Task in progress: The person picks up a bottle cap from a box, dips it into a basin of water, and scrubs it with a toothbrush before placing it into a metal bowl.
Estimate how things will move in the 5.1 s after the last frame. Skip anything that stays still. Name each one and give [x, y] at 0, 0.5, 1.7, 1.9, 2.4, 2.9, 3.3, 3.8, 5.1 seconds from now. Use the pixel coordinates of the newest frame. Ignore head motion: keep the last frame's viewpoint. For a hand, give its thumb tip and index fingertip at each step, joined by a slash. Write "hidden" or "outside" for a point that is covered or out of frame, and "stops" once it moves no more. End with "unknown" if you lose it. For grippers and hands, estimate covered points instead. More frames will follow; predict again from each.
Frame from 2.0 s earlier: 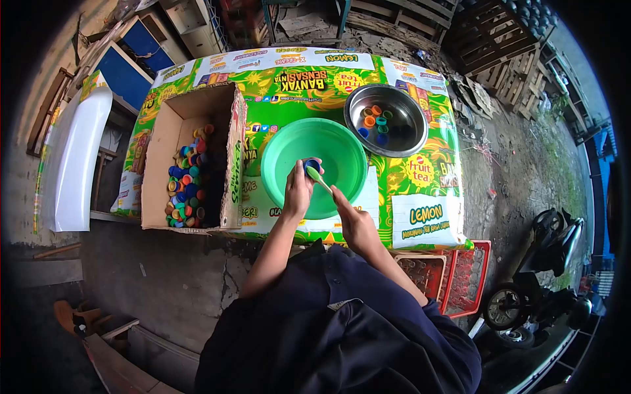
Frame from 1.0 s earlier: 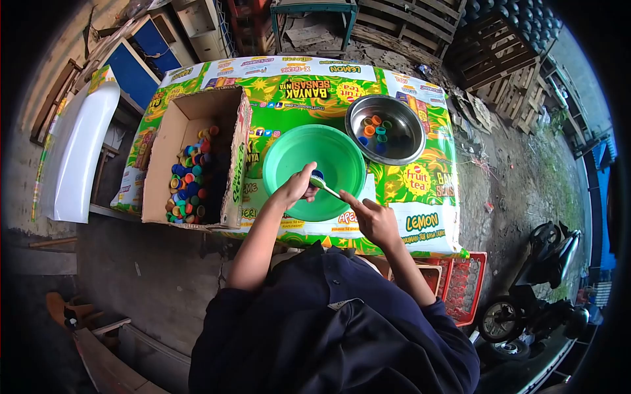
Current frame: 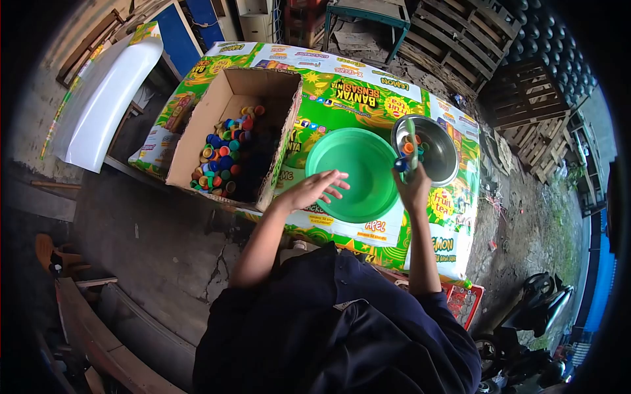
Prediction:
green and white toothbrush: [414, 148] [421, 156] [420, 196] [420, 197] [416, 194] [420, 193] [412, 193] [378, 194] [367, 196]
bright blue bottle cap: hidden hidden [356, 196] [356, 195] [361, 189] [372, 149] [372, 142] [359, 179] [360, 176]
left hand: [334, 170]/[346, 178] [251, 155]/[258, 144] [352, 205]/[359, 191] [352, 204]/[359, 190] [359, 201]/[363, 180] [376, 166]/[377, 138] [372, 160]/[375, 121] [363, 189]/[358, 154] [367, 187]/[353, 150]
right hand: [394, 170]/[406, 159] [405, 178]/[420, 165] [405, 216]/[417, 207] [406, 217]/[417, 207] [402, 216]/[414, 206] [400, 214]/[411, 199] [394, 215]/[404, 201] [383, 216]/[383, 212] [375, 217]/[379, 212]

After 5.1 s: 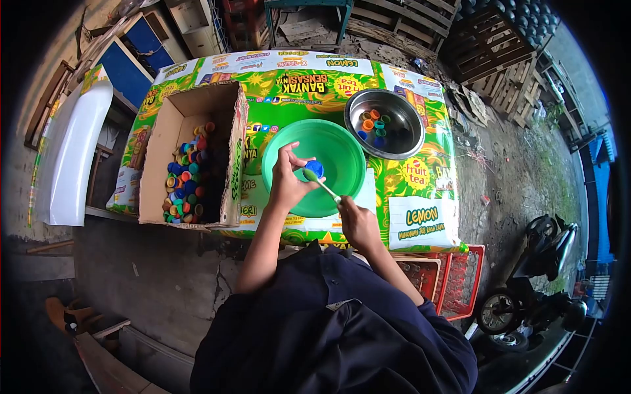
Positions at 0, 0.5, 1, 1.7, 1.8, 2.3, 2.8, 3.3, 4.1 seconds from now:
green and white toothbrush: [326, 188] [340, 185] [344, 176] [340, 158] [341, 170] [355, 174] [356, 169] [330, 181] [340, 175]
left hand: [324, 179]/[299, 145] [324, 178]/[301, 151] [324, 184]/[303, 153] [323, 184]/[312, 151] [320, 183]/[311, 152] [322, 189]/[321, 165] [317, 173]/[314, 147] [296, 157]/[315, 157] [301, 160]/[320, 157]
right hand: [340, 208]/[343, 202] [349, 206]/[352, 201] [353, 195]/[357, 191] [343, 181]/[344, 177] [347, 191]/[346, 185] [362, 193]/[366, 195] [363, 189]/[366, 191] [343, 199]/[348, 199] [349, 191]/[354, 191]

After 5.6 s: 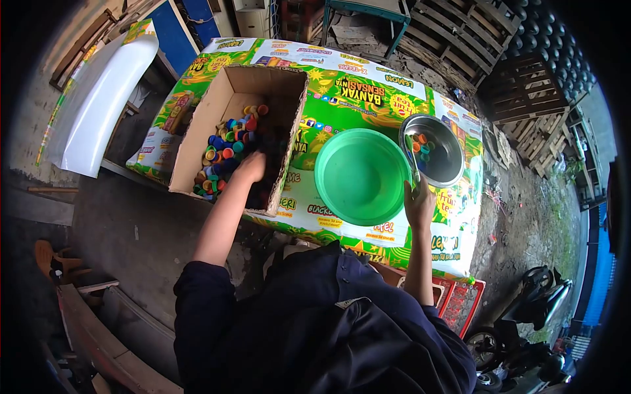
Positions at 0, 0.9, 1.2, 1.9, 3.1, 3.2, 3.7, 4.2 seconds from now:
green and white toothbrush: [414, 163] [427, 190] [421, 199] [413, 197] [389, 200] [399, 196] [395, 201] [393, 197]
deep blue bottle cap: hidden [360, 173] [363, 178] [367, 164] [375, 178] stops
left hand: [259, 166]/[266, 156] [361, 183]/[365, 169] [362, 186]/[366, 174] [367, 173]/[369, 146] [377, 185]/[366, 147] stops
right hand: [407, 182]/[415, 172] [419, 208]/[426, 199] [415, 218]/[421, 208] [405, 217]/[412, 206] [394, 218]/[396, 215] [401, 216]/[403, 214] [398, 219]/[398, 216] [395, 216]/[394, 214]

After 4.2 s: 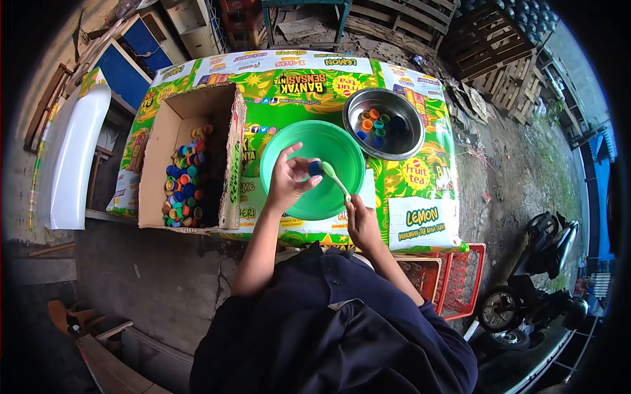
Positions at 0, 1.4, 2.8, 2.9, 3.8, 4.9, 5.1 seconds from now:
green and white toothbrush: [340, 184] [340, 181] [372, 141] [366, 149] [378, 182] [362, 180] [325, 190]
light blue bottle cap: hidden hidden hidden hidden [313, 160] [313, 175] [313, 176]
left hand: [319, 178]/[300, 143] [323, 184]/[314, 146] [207, 158]/[210, 153] [207, 156]/[208, 152] [310, 169]/[314, 156] [317, 184]/[304, 153] [318, 185]/[299, 155]
right hand: [346, 204]/[347, 201] [354, 197]/[357, 192] [367, 163]/[386, 147] [363, 169]/[378, 151] [374, 204]/[382, 189] [364, 201]/[366, 184] [339, 212]/[335, 188]

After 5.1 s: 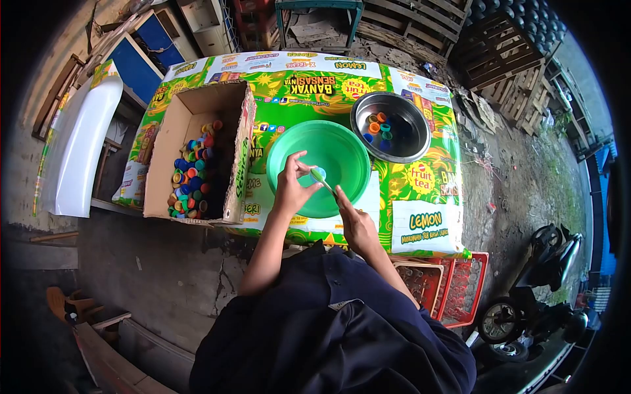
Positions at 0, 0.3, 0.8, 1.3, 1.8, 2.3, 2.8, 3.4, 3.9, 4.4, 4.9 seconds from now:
green and white toothbrush: [329, 188] [339, 180] [347, 182] [352, 175] [347, 176] [347, 176] [334, 182] [351, 173] [355, 168] [358, 160] [356, 139]
light blue bottle cap: [318, 174] [317, 172] [317, 168] [320, 171] [321, 167] [322, 164] [317, 174] [312, 165] [319, 167] [323, 169] [349, 153]
left hand: [323, 183]/[306, 152] [322, 180]/[302, 152] [324, 175]/[302, 151] [324, 177]/[304, 149] [321, 174]/[311, 154] [318, 169]/[313, 151] [310, 166]/[317, 164] [298, 154]/[320, 163] [306, 159]/[323, 164] [315, 161]/[325, 163] [296, 194]/[296, 174]
right hand: [343, 211]/[339, 186] [346, 204]/[344, 180] [350, 208]/[352, 184] [357, 198]/[359, 174] [350, 201]/[352, 176] [353, 201]/[354, 176] [347, 206]/[344, 181] [353, 199]/[354, 174] [352, 199]/[354, 175] [358, 187]/[363, 164] [350, 160]/[355, 161]

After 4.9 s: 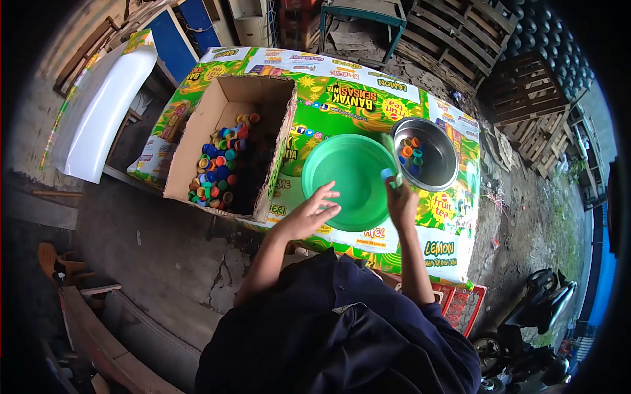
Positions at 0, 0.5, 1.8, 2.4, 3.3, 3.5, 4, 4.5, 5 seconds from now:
green and white toothbrush: [396, 162] [413, 156] [423, 203] [411, 201] [381, 199] [383, 200] [389, 197] [382, 197] [378, 200]
blue bottle cap: hidden hidden [356, 189] [362, 185] [356, 182] [357, 182] [361, 178] [364, 178] [362, 188]
left hand: [335, 205]/[336, 185] [245, 160]/[255, 151] [353, 195]/[363, 174] [361, 195]/[364, 166] [360, 190]/[343, 164] [360, 192]/[345, 164] [359, 185]/[354, 163] [355, 178]/[363, 174] [354, 185]/[363, 175]
right hand: [387, 181]/[391, 182] [404, 178]/[420, 162] [412, 225]/[421, 215] [405, 221]/[411, 211] [382, 220]/[385, 217] [381, 220]/[384, 216] [388, 217]/[391, 212] [376, 219]/[378, 216] [381, 222]/[384, 218]

